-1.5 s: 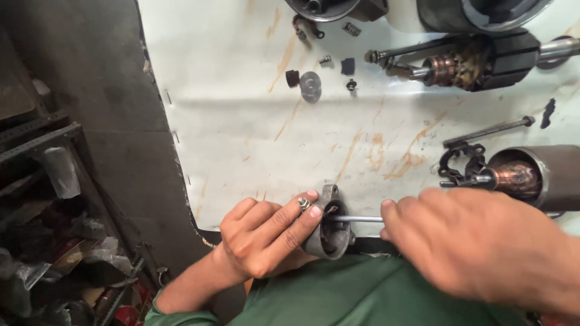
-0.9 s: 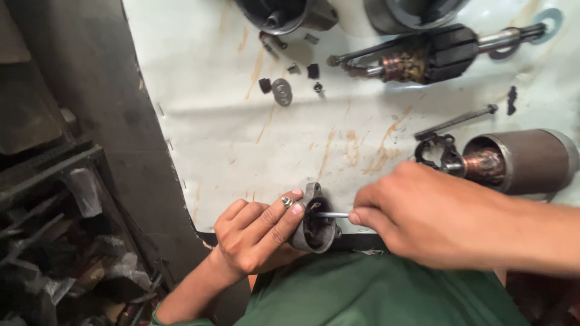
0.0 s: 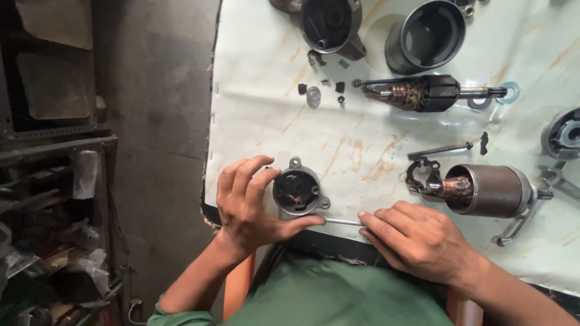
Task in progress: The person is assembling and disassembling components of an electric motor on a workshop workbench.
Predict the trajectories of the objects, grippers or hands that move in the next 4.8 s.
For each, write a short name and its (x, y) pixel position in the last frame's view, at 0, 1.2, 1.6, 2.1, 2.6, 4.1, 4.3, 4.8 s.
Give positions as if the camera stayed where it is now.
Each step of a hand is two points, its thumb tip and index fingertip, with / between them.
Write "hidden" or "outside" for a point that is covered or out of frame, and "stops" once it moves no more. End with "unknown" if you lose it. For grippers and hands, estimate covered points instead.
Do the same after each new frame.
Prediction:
grey motor end cap with terminal bolt: (296, 191) (303, 187) (305, 187) (305, 186) (309, 186) (304, 181) (306, 182) (300, 185)
green-handled screwdriver: (362, 224) (383, 200) (382, 201) (382, 200) (383, 200) (374, 204) (376, 202) (379, 198)
left hand: (322, 213)/(275, 170) (292, 181)/(296, 176) (300, 184)/(303, 152) (299, 191)/(301, 162) (303, 182)/(292, 172) (297, 177)/(295, 153) (300, 178)/(295, 159) (292, 206)/(273, 135)
right hand: (366, 233)/(361, 214) (378, 209)/(380, 190) (378, 211)/(380, 191) (377, 211)/(379, 191) (377, 212)/(379, 190) (370, 217)/(373, 196) (370, 215)/(375, 192) (381, 208)/(386, 192)

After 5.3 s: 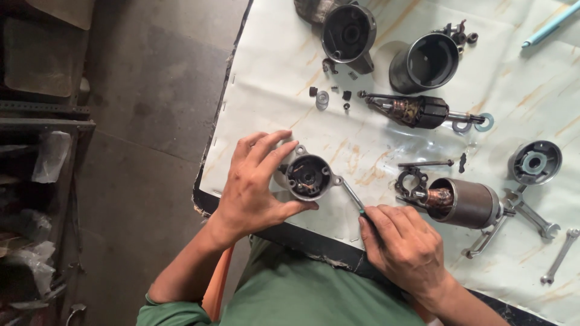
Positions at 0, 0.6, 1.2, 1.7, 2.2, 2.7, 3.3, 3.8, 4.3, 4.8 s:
grey motor end cap with terminal bolt: (308, 176) (316, 180) (313, 173) (306, 174) (307, 183) (311, 178) (305, 175) (300, 184) (321, 181) (322, 170)
green-handled screwdriver: (362, 211) (353, 221) (370, 213) stops
cylindrical motor housing with armature: (462, 203) (462, 203) (452, 199) (473, 219) outside (541, 260) (525, 259) (518, 247) (524, 257) (526, 259)
left hand: (311, 207)/(293, 144) (312, 199)/(304, 147) (316, 191)/(300, 138) (307, 187)/(299, 138) (308, 195)/(305, 146) (314, 212)/(292, 127) (309, 202)/(294, 130) (308, 200)/(289, 154) (320, 200)/(308, 149) (322, 222)/(294, 187)
right hand: (364, 219)/(368, 207) (359, 232)/(356, 219) (431, 220)/(456, 191) (443, 239)/(485, 189) outside (522, 281)/(572, 241) (499, 273)/(559, 244) (490, 259)/(534, 224) (512, 277)/(549, 232) (514, 281)/(554, 233)

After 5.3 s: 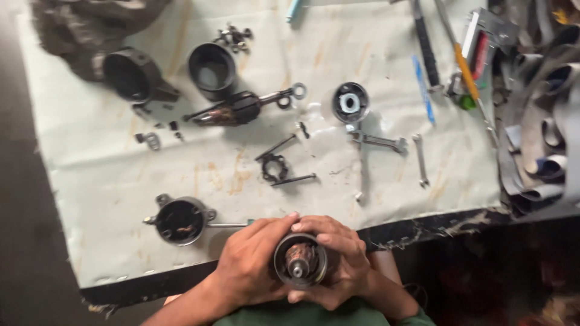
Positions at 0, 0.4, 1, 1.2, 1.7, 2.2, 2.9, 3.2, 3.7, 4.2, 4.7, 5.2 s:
cylindrical motor housing with armature: (302, 260) (288, 256) (275, 260) (278, 256) (283, 254) (278, 252) (271, 252) (272, 254) (268, 251) stops
small metal washer: (151, 139) (151, 139) (151, 139) (151, 139) hidden hidden hidden hidden hidden hidden (166, 150) (160, 145)
left hand: (303, 269)/(293, 213) (298, 271)/(278, 219) (290, 281)/(268, 230) (288, 278)/(271, 230) (292, 275)/(270, 226) (286, 266)/(265, 223) (287, 265)/(263, 224) (293, 271)/(263, 225) (288, 266)/(259, 225) (276, 262)/(253, 232) (279, 269)/(252, 229) (282, 265)/(254, 227)
right hand: (293, 297)/(325, 232) (301, 300)/(296, 227) (294, 211)/(288, 195) (282, 196)/(273, 184) (166, 155)/(162, 131) (174, 136)/(174, 129) (168, 93)/(169, 85) (165, 62)/(173, 60) (161, 110)/(163, 104) (192, 141)/(175, 138) (187, 156)/(175, 146) (183, 145)/(170, 140)

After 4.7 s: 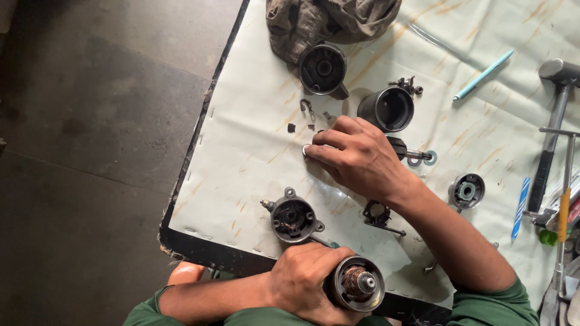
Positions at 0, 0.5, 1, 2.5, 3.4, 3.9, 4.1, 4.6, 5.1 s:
grey motor end cap with terminal bolt: (294, 219) (294, 219) (294, 219) (294, 219) (294, 219) (294, 219) (294, 219) (310, 219) (324, 226)
cylindrical motor housing with armature: (356, 283) (357, 283) (356, 276) (359, 271) (355, 294) (389, 245) (400, 240) (372, 246) (368, 246)
thin metal shim washer: hidden hidden (377, 222) (376, 268) hidden hidden hidden hidden hidden
left hand: (363, 307)/(352, 259) (364, 304)/(352, 257) (369, 304)/(355, 255) (367, 290)/(354, 247) outside/(363, 258) (346, 301)/(332, 248) (288, 247)/(260, 166) (307, 229)/(307, 191) (313, 230)/(333, 200)
right hand: (314, 161)/(310, 149) (320, 153)/(315, 144) (382, 224)/(379, 213) (383, 279)/(374, 263) (341, 302)/(365, 254) (367, 277)/(386, 215) (377, 270)/(398, 209) (347, 266)/(375, 215) (347, 259)/(381, 222)

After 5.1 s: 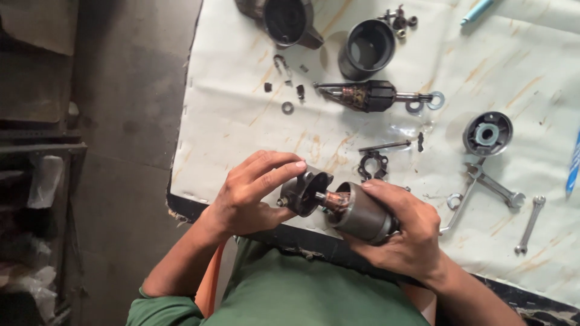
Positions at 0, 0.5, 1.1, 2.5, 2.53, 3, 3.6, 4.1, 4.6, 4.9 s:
grey motor end cap with terminal bolt: (304, 190) (311, 194) (314, 196) (335, 206) (336, 206) (331, 200) (341, 213) (333, 201) (320, 185) (319, 196)
cylindrical motor housing with armature: (361, 213) (354, 211) (350, 212) (377, 222) (377, 223) (368, 214) (375, 221) (372, 215) (361, 202) (359, 205)
left hand: (302, 198)/(304, 162) (293, 202)/(319, 175) (298, 207)/(328, 178) (335, 232)/(337, 179) (336, 230)/(336, 180) (340, 202)/(314, 195) (331, 246)/(347, 173) (332, 243)/(352, 162) (337, 231)/(341, 143) (338, 239)/(330, 147)
right hand: (344, 228)/(370, 185) (342, 225)/(360, 184) (342, 225)/(355, 184) (357, 245)/(372, 187) (357, 244)/(373, 187) (364, 228)/(369, 193) (362, 248)/(355, 197) (353, 246)/(366, 180) (356, 240)/(379, 169) (359, 243)/(371, 174)

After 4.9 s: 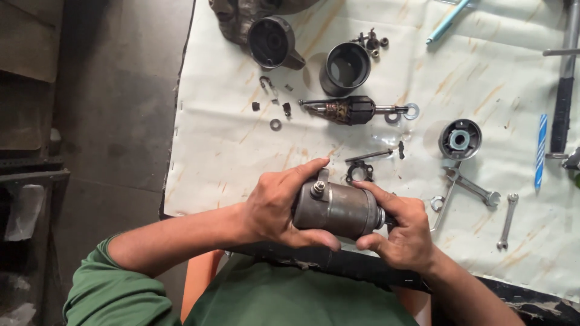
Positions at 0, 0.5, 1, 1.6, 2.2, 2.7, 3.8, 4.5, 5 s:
grey motor end cap with terminal bolt: (313, 204) (309, 202) (313, 212) (320, 208) (314, 224) (312, 220) (319, 217) (317, 207) (306, 204)
cylindrical motor housing with armature: (352, 211) (349, 213) (354, 214) (361, 216) (349, 232) (348, 228) (354, 230) (353, 226) (343, 215)
left hand: (333, 245)/(321, 157) (328, 229)/(322, 162) (326, 245)/(317, 162) (337, 253)/(336, 157) (328, 271)/(316, 192) (324, 240)/(311, 192) (334, 237)/(329, 190) (332, 218)/(325, 189) (327, 234)/(322, 193)
right hand: (353, 248)/(361, 182) (343, 246)/(365, 184) (349, 250)/(359, 185) (343, 241)/(358, 188) (332, 250)/(355, 206) (325, 246)/(349, 199) (330, 237)/(350, 194) (333, 244)/(358, 194) (347, 249)/(359, 189)

